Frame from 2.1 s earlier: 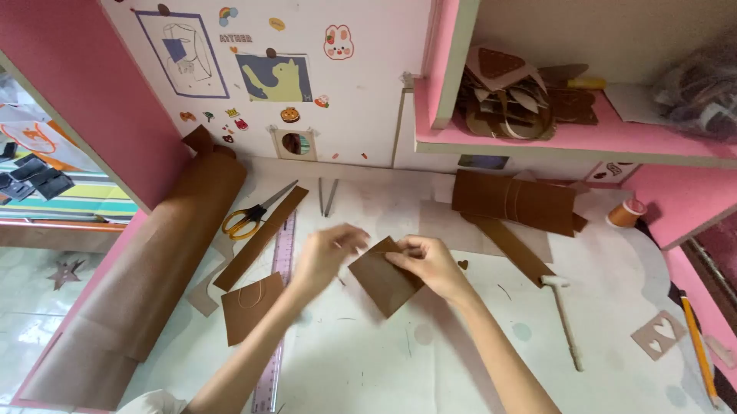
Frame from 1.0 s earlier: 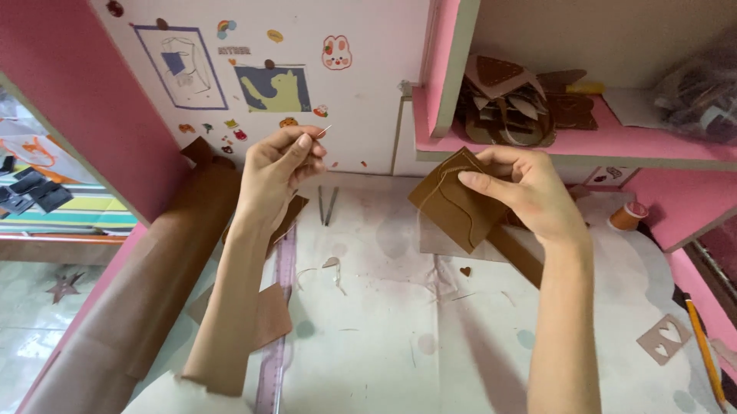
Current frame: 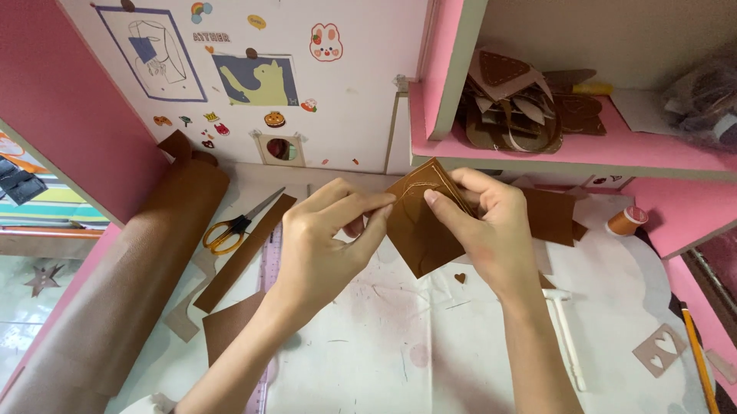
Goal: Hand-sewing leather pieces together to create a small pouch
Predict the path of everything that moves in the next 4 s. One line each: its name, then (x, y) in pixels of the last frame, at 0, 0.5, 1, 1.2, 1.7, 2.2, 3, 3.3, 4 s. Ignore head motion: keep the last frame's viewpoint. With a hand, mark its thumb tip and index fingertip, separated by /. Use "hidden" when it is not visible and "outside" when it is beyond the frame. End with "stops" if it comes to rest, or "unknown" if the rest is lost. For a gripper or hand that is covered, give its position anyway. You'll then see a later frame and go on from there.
brown leather pouch piece with stitching: (426, 221) (422, 226) (409, 214) (401, 225) (430, 223) (580, 210) (496, 219) (467, 234) (462, 239)
sewing needle with thread: (398, 199) (394, 197) (398, 188) (386, 198) hidden hidden hidden hidden (429, 220)
left hand: (389, 205)/(394, 203) (378, 205)/(392, 203) (370, 182)/(365, 184) (380, 201)/(390, 210) (256, 139)/(256, 128) (33, 138)/(35, 136) (304, 156)/(322, 154) (416, 233)/(426, 232) (409, 233)/(418, 227)
right hand: (425, 191)/(418, 185) (409, 200)/(407, 187) (406, 193)/(405, 190) (393, 204)/(393, 204) (434, 205)/(426, 207) (590, 158)/(576, 168) (468, 155)/(456, 187) (423, 192)/(421, 205) (437, 203)/(420, 214)

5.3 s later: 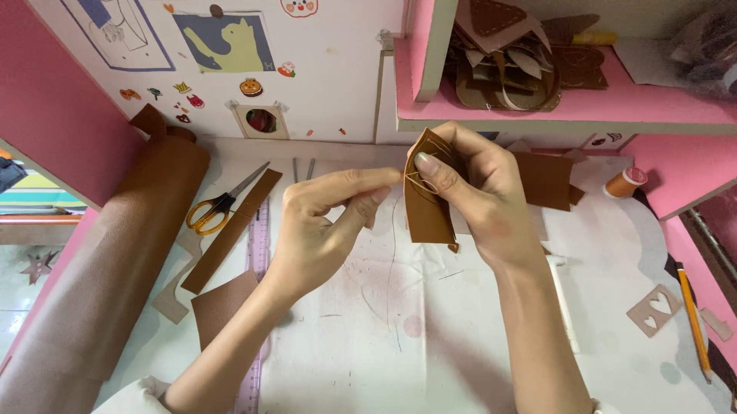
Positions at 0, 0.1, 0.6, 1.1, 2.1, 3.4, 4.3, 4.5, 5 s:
brown leather pouch piece with stitching: (430, 193) (429, 194) (423, 197) (409, 194) (399, 215) (485, 174) (385, 199) (384, 199) (372, 222)
sewing needle with thread: (405, 176) (405, 176) (399, 186) hidden hidden hidden (366, 156) (365, 154) hidden
left hand: (380, 190)/(399, 179) (379, 190)/(398, 178) (386, 192)/(396, 191) (382, 186)/(388, 186) (378, 173)/(383, 182) (333, 148)/(346, 152) (357, 162)/(365, 151) (369, 170)/(379, 167) (306, 144)/(314, 145)
right hand: (420, 156)/(419, 169) (418, 156)/(417, 171) (408, 162)/(413, 173) (404, 158)/(400, 167) (374, 180)/(375, 172) (492, 112)/(461, 127) (387, 167)/(383, 154) (388, 168)/(388, 154) (373, 188)/(372, 189)

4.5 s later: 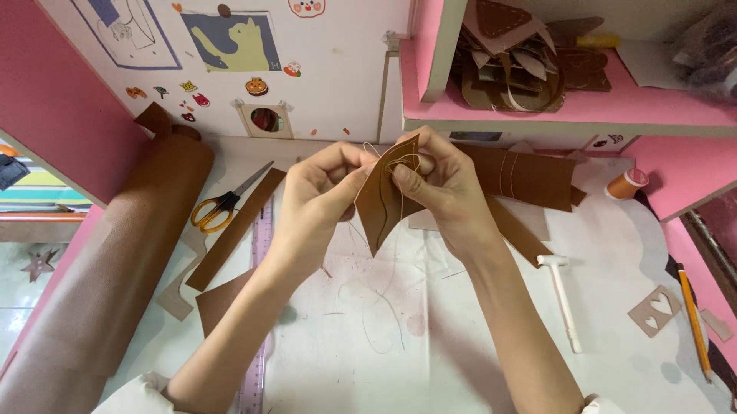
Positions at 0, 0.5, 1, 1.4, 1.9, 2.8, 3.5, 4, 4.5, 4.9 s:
brown leather pouch piece with stitching: (387, 198) (375, 220) (399, 173) (411, 165) (421, 165) (400, 177) (396, 179) (382, 191) (372, 195) (402, 194)
left hand: (372, 169)/(382, 166) (310, 143)/(318, 144) (376, 175)/(375, 173) (362, 286)/(406, 307) (339, 235)/(284, 212) (364, 174)/(363, 185) (367, 173)/(364, 184) (391, 178)/(345, 157) (365, 168)/(369, 175) (243, 115)/(245, 102)
right hand: (392, 167)/(391, 154) (377, 187)/(376, 189) (402, 153)/(403, 143) (419, 142)/(422, 143) (431, 137)/(436, 150) (399, 153)/(398, 151) (395, 156)/(394, 152) (381, 170)/(380, 171) (379, 166)/(381, 166) (414, 156)/(402, 149)

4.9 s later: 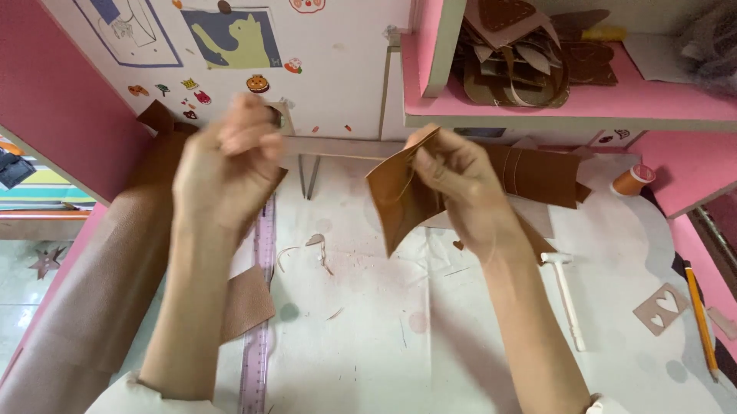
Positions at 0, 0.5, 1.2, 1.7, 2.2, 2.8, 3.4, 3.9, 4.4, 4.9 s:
brown leather pouch piece with stitching: (404, 192) (623, 147) (525, 162) (468, 188) (463, 191) (432, 205) (418, 203) (413, 201) (413, 200) (393, 206)
sewing needle with thread: hidden hidden hidden (413, 174) (411, 174) (398, 176) hidden hidden hidden hidden
left hand: (243, 113)/(245, 100) (23, 136)/(14, 160) (293, 129)/(303, 118) (394, 190)/(403, 188) (385, 190)/(404, 183) (384, 181)/(392, 184) (360, 195)/(404, 174) (376, 182)/(401, 175) (371, 184)/(402, 172) (336, 144)/(358, 124)
right hand: (416, 153)/(404, 147) (637, 83)/(598, 91) (485, 114)/(479, 145) (407, 173)/(420, 189) (402, 173)/(420, 186) (416, 154)/(414, 166) (419, 151)/(428, 170) (420, 153)/(418, 167) (420, 142)/(421, 167) (395, 151)/(424, 177)

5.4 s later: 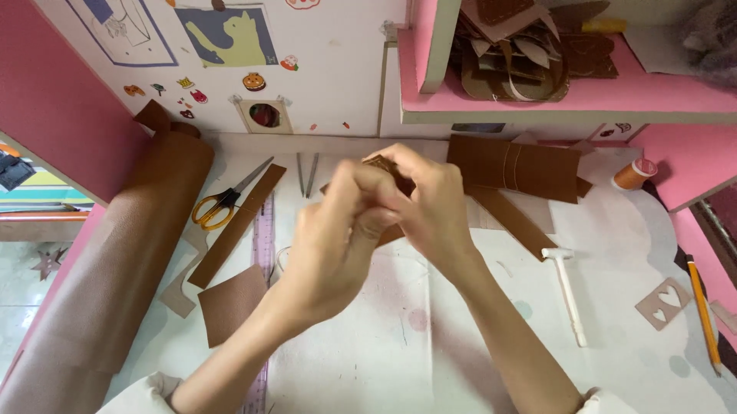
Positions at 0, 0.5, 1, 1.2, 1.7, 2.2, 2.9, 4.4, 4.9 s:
brown leather pouch piece with stitching: (386, 193) (623, 99) (437, 180) (389, 194) (372, 217) (393, 173) (430, 148) (413, 189) (410, 196)
sewing needle with thread: hidden hidden hidden (378, 159) (317, 147) (350, 198) (420, 307) (386, 161) (385, 170)
left hand: (388, 202)/(394, 205) (93, 86)/(95, 82) (372, 164)/(390, 166) (382, 164)/(383, 173) (323, 134)/(320, 144) (314, 140)/(321, 147) (415, 362)/(397, 366) (358, 174)/(364, 186) (361, 179)/(360, 193)
right hand: (375, 186)/(365, 175) (697, 66)/(685, 76) (459, 137)/(447, 137) (409, 150)/(396, 156) (395, 180)/(384, 165) (405, 141)/(405, 132) (442, 116)/(445, 112) (409, 146)/(406, 140) (410, 146)/(391, 147)

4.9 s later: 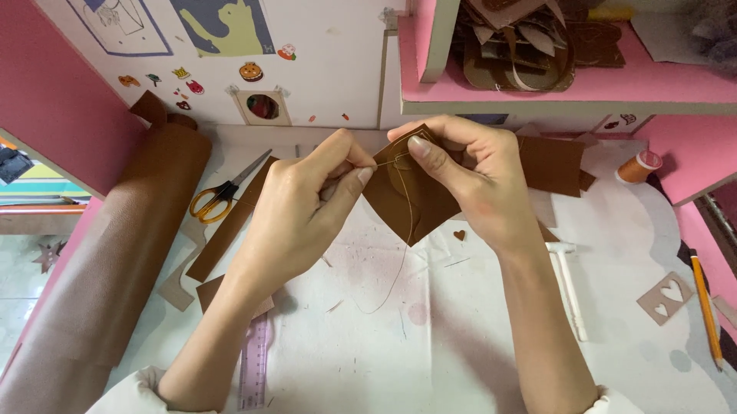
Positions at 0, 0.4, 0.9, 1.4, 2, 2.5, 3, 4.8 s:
brown leather pouch piece with stitching: (410, 190) (396, 186) (397, 183) (393, 199) (373, 213) (380, 210) (364, 205) (698, 189)
left hand: (360, 172)/(360, 187) (359, 163)/(343, 167) (364, 158)/(361, 153) (360, 161)/(358, 166) (348, 142)/(349, 158) (357, 159)/(359, 164) (334, 183)/(342, 163) unknown
right hand: (410, 138)/(391, 139) (390, 162)/(389, 95) (387, 166)/(412, 131) (383, 183)/(395, 132) (362, 197)/(370, 153) (358, 182)/(373, 157) (381, 188)/(375, 186) (729, 152)/(730, 146)

